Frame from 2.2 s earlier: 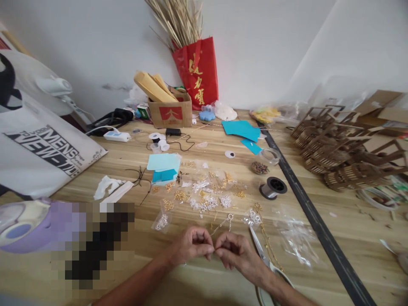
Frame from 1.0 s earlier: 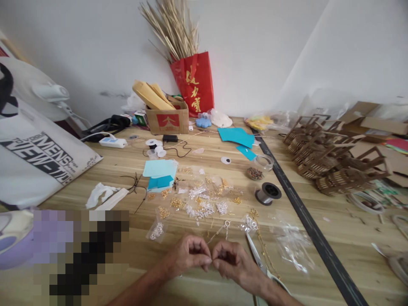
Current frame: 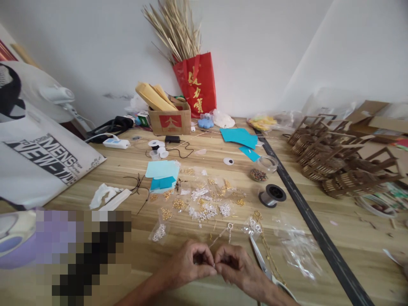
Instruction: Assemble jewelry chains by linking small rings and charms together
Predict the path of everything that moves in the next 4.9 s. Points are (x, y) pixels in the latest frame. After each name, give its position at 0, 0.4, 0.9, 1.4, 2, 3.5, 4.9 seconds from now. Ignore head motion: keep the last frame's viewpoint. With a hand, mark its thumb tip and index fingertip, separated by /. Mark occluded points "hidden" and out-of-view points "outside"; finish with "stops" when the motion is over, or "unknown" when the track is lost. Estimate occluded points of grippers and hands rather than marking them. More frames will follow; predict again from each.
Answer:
left hand: (216, 275)/(212, 272) (215, 272)/(211, 271) (212, 271)/(213, 272) (210, 271)/(212, 272) (202, 257)/(203, 260) (207, 260)/(205, 265) (211, 270)/(215, 275)
right hand: (212, 268)/(218, 271) (212, 271)/(217, 275) (212, 272)/(218, 275) (211, 272)/(218, 276) (213, 286)/(216, 295) outside outside

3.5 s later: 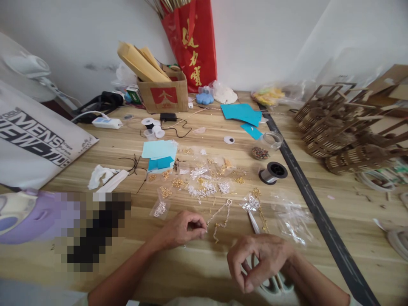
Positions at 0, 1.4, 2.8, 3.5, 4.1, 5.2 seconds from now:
left hand: (205, 232)/(204, 236) (210, 240)/(214, 244) (212, 228)/(208, 231) (215, 235)/(212, 236) (214, 233)/(212, 235) (216, 231)/(211, 233)
right hand: (250, 300)/(246, 297) (234, 274)/(236, 275) (217, 238)/(220, 240) (218, 237)/(220, 240) (217, 237)/(220, 241) (218, 235)/(219, 237)

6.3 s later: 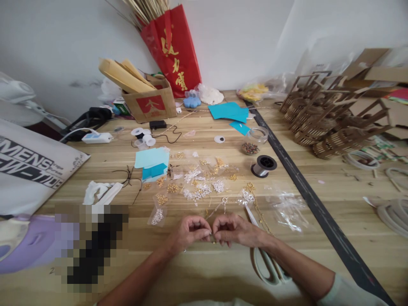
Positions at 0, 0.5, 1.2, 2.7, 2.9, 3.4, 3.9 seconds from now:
left hand: (213, 233)/(210, 235) (213, 233)/(210, 235) (213, 233)/(210, 234) (214, 234)/(212, 236) (214, 235)/(211, 234) (215, 239)/(211, 238) (214, 242)/(210, 241)

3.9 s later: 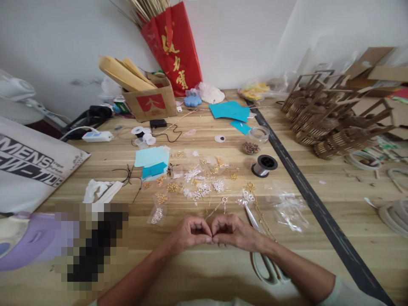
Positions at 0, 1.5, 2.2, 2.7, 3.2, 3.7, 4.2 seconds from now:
thin gold and silver chain with ring clasp: (213, 219) (213, 221) (213, 214) (214, 215) (214, 216) (212, 225) (209, 227)
left hand: (214, 242)/(210, 240) (215, 242)/(213, 237) (215, 241)/(209, 241) (216, 242)/(208, 242) (215, 242)/(210, 240) (212, 238)/(208, 240) (207, 237)/(202, 237)
right hand: (211, 241)/(215, 240) (212, 238)/(216, 235) (213, 238)/(206, 237) (213, 237)/(206, 240) (216, 238)/(210, 238) (218, 240)/(218, 239) (224, 241)/(219, 228)

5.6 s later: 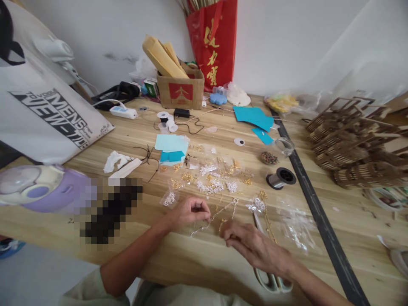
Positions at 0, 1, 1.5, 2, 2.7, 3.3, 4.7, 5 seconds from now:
thin gold and silver chain with ring clasp: (215, 220) (225, 217) (227, 214) (226, 214) (226, 213) (225, 212) (228, 221) (230, 221)
left hand: (211, 217)/(208, 219) (218, 240)/(222, 246) (226, 238)/(228, 244) (226, 236)/(227, 240) (222, 235)/(226, 240) (222, 235)/(226, 239) (225, 238)/(226, 242) (231, 242)/(229, 242)
right hand: (228, 240)/(227, 246) (238, 221)/(237, 226) (243, 216)/(241, 221) (250, 207)/(248, 212) (252, 242)/(241, 242) (231, 227)/(229, 234) (236, 230)/(237, 238) (237, 230)/(238, 238)

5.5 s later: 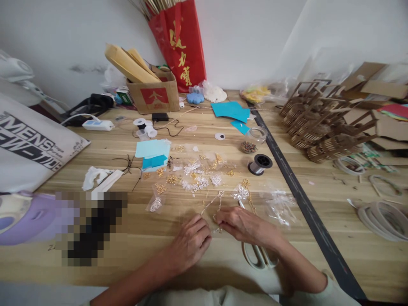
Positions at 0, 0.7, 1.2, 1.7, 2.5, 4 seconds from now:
left hand: (210, 236)/(209, 241) (211, 235)/(210, 240) (200, 236)/(207, 241) (199, 235)/(205, 241) (196, 242)/(200, 250) (209, 238)/(207, 239)
right hand: (220, 223)/(224, 231) (223, 222)/(226, 230) (219, 224)/(223, 232) (219, 222)/(223, 231) (217, 228)/(220, 235) (215, 230)/(216, 239)

